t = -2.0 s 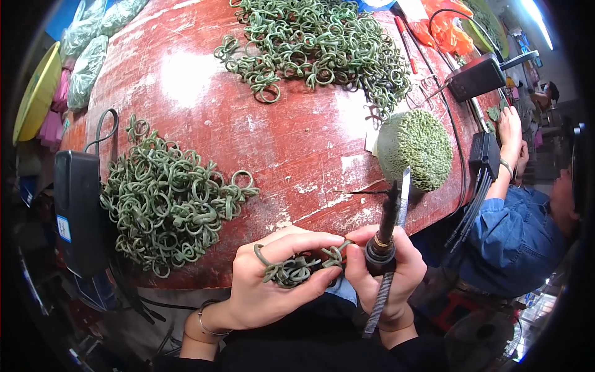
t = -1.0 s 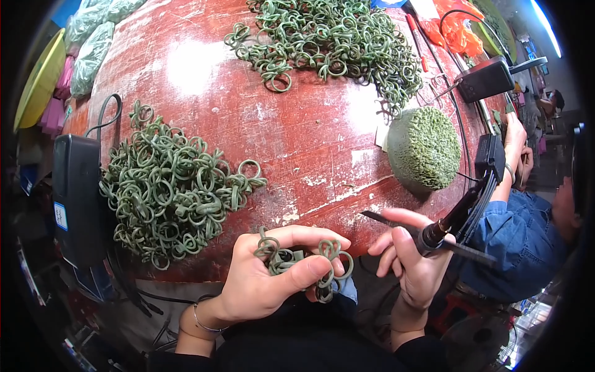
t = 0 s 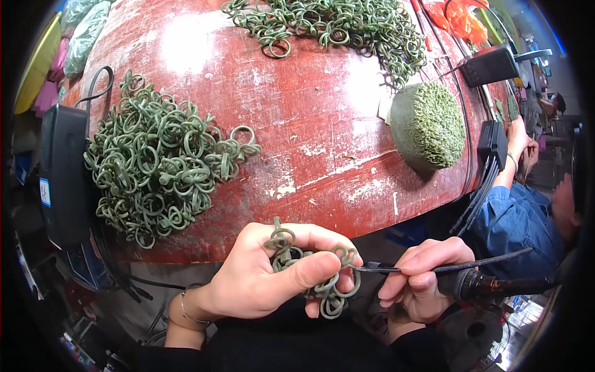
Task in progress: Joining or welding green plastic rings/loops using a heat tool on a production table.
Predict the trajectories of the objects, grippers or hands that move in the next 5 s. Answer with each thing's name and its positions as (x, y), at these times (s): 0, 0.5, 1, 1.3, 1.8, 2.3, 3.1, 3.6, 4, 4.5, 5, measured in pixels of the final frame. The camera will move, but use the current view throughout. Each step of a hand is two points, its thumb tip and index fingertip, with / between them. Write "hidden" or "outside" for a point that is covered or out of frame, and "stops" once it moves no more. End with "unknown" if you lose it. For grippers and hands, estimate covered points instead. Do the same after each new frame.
black soldering iron: (483, 285) (478, 284) (474, 299) (474, 283) (477, 288) (476, 267) (326, 42) (325, 52) (444, 190) (486, 240) (501, 273)
long flat metal blade: (444, 268) (446, 267) (449, 275) (449, 258) (450, 270) (451, 246) (321, 43) (324, 45) (416, 100) (464, 215) (472, 249)
bunch of green plastic rings: (318, 275) (322, 272) (320, 266) (323, 264) (319, 262) (312, 254) hidden hidden hidden hidden hidden
green plastic ring with bow: hidden hidden hidden hidden hidden hidden hidden hidden (331, 191) (338, 243) (337, 247)
left hand: (335, 261)/(354, 257) (355, 257)/(349, 257) (353, 260)/(341, 249) (352, 259)/(341, 252) (349, 255)/(340, 245) (342, 243)/(342, 236) (112, 132)/(95, 111) (117, 138)/(88, 108) (281, 251)/(258, 164) (342, 262)/(349, 218) (314, 256)/(346, 209)
right hand: (415, 275)/(409, 265) (406, 278)/(410, 263) (422, 285)/(413, 267) (421, 271)/(412, 253) (434, 280)/(420, 265) (431, 248)/(420, 231) (298, 63)/(296, 41) (313, 72)/(318, 68) (368, 224)/(362, 205) (421, 258)/(409, 230) (466, 257)/(432, 231)

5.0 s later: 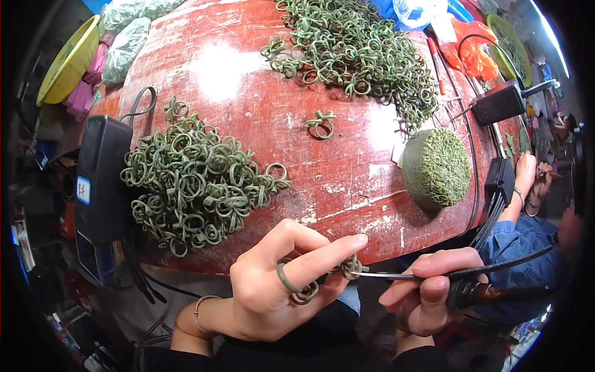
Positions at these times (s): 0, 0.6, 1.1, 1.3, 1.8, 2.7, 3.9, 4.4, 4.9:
black soldering iron: (482, 294) (478, 284) (474, 299) (475, 277) (488, 280) (446, 231) (385, 256) stops
long flat metal blade: (457, 273) (453, 263) (463, 271) (459, 255) (458, 262) (453, 264) (406, 270) stops
green plastic ring with bow: (351, 268) (349, 269) (351, 265) (356, 275) (356, 273) (342, 238) stops
left hand: (330, 276)/(360, 238) (340, 275)/(363, 244) (342, 274)/(361, 246) (346, 276)/(362, 249) (358, 288)/(361, 253) (344, 242)/(346, 222) (343, 241)/(352, 215) (342, 242)/(343, 219) (339, 242)/(342, 219)
right hand: (448, 277)/(428, 259) (433, 267)/(423, 249) (417, 280)/(414, 259) (430, 258)/(424, 241) (464, 263)/(439, 251) (431, 244)/(450, 233) (371, 276)/(391, 255) stops

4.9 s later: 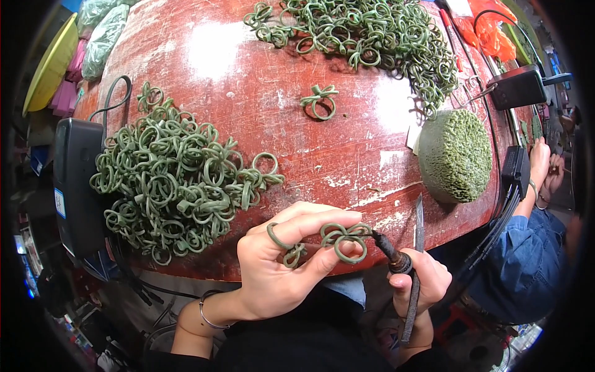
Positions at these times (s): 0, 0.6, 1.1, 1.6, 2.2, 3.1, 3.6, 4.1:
black soldering iron: (394, 258) (404, 257) (412, 258) (418, 273) (485, 308) (484, 324) (478, 333) (487, 302)
long flat metal blade: (416, 272) (420, 269) (422, 271) (424, 277) (453, 290) (460, 300) (460, 306) (459, 287)
green plastic ring with bow: (346, 239) (345, 239) (345, 242) (334, 238) (363, 271) (360, 292) (373, 295) (365, 297)
left hand: (341, 248)/(344, 219) (341, 246)/(343, 219) (342, 249)/(347, 218) (339, 246)/(337, 217) (350, 277)/(383, 247) (359, 300)/(365, 262) (351, 286)/(379, 278) (350, 288)/(364, 272)
right hand: (378, 280)/(400, 255) (388, 280)/(399, 255) (403, 277)/(402, 254) (408, 292)/(400, 267) (443, 297)/(415, 279) (456, 308)/(437, 284) (440, 311)/(426, 287) (448, 295)/(415, 280)

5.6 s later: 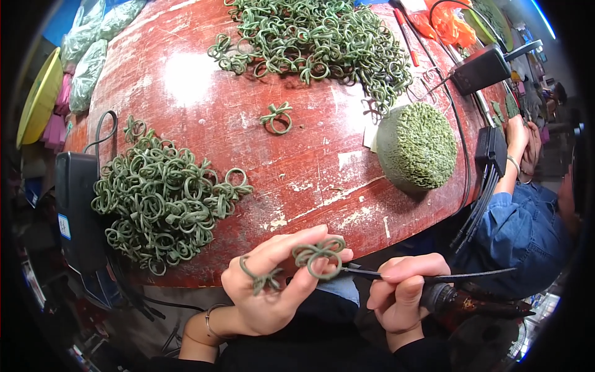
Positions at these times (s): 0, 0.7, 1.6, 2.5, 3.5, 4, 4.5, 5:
black soldering iron: (457, 302) (472, 283) (468, 302) (464, 293) (460, 283) (458, 292) (464, 310) (451, 305)
long flat metal blade: (430, 278) (438, 267) (438, 284) (434, 273) (431, 264) (427, 272) (435, 293) (420, 288)
green plastic ring with bow: (320, 257) (322, 248) (333, 275) (330, 264) (322, 252) (318, 244) (330, 279) (324, 263)
left hand: (320, 260)/(318, 227) (308, 261)/(318, 242) (325, 289)/(319, 254) (322, 279)/(317, 245) (317, 262)/(305, 237) (308, 259)/(312, 240) (319, 286)/(324, 267) (311, 277)/(317, 254)
right hand: (412, 283)/(383, 270) (450, 267)/(424, 259) (444, 290)/(412, 271) (437, 279)/(409, 264) (417, 266)/(399, 255) (417, 280)/(397, 261) (447, 302)/(421, 285) (423, 302)/(399, 279)

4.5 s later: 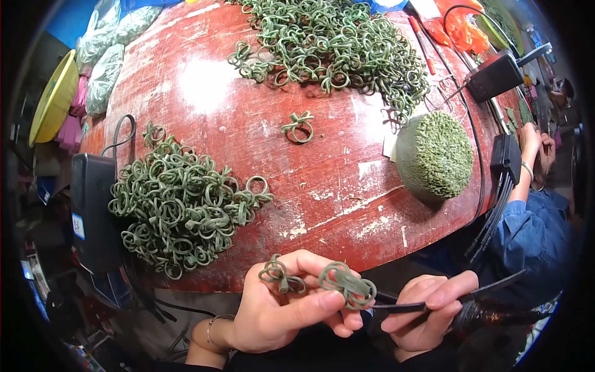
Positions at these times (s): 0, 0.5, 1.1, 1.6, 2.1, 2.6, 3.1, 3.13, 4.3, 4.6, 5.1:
black soldering iron: (476, 316) (464, 312) (451, 292) (487, 268) (382, 254) (369, 260) (367, 261) (367, 262) (397, 250) (398, 249) (398, 244)
long flat metal blade: (448, 299) (434, 295) (429, 273) (462, 244) (403, 268) (397, 269) (396, 269) (397, 269) (408, 262) stops
green plastic ring with bow: (347, 285) (342, 270) (347, 267) (350, 271) (313, 264) (310, 278) (310, 279) (310, 279) (295, 276) (298, 275) (304, 266)
left hand: (337, 292)/(341, 273) (328, 282)/(335, 261) (334, 281)/(347, 254) (335, 276)/(336, 269) (295, 263)/(302, 261) (293, 271)/(300, 272) (295, 272)/(300, 274) (297, 271)/(302, 274) (284, 270)/(295, 272) (284, 271)/(301, 267) (293, 266)/(306, 251)
right hand: (460, 309)/(435, 292) (436, 308)/(414, 286) (401, 283)/(384, 277) (447, 246)/(453, 238) (356, 281)/(382, 247) (349, 286)/(378, 253) (347, 286)/(376, 255) (348, 286)/(376, 255) (366, 276)/(383, 252) (375, 270)/(387, 251) (378, 265)/(386, 245)

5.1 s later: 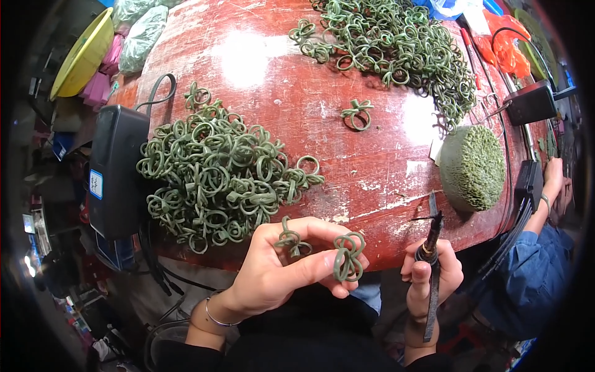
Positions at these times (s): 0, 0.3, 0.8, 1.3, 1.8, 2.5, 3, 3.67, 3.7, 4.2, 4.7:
black soldering iron: (429, 248) (434, 262) (438, 256) (390, 111) (470, 225) (450, 239) (493, 266) (486, 290) (486, 289) (487, 272) (501, 263)
long flat metal blade: (434, 268) (434, 276) (433, 278) (414, 161) (478, 268) (452, 266) (476, 255) (471, 264) (471, 263) (476, 252) (482, 249)
green plastic ring with bow: (348, 257) (367, 251) (376, 249) hidden hidden hidden hidden hidden hidden hidden hidden
green plastic ring with bow: (357, 115) (357, 115) (357, 115) (357, 115) (394, 262) (378, 270) (371, 257) (377, 261) (377, 261) (381, 261) (387, 264)
left hand: (340, 255)/(349, 242) (350, 259)/(352, 234) (362, 266)/(355, 245) (336, 249)/(346, 216) (357, 277)/(365, 222) (378, 286)/(377, 241) (367, 268)/(366, 229) (373, 269)/(377, 240) (372, 269)/(378, 241) (376, 271)/(382, 240) (384, 272)/(388, 240)
right hand: (409, 265)/(414, 248) (402, 285)/(407, 256) (388, 263)/(395, 254) (385, 136)/(387, 112) (413, 249)/(410, 252) (411, 262)/(400, 260) (448, 249)/(436, 234) (418, 266)/(418, 252) (417, 265)/(418, 251) (425, 256)/(419, 249) (459, 255)/(440, 250)

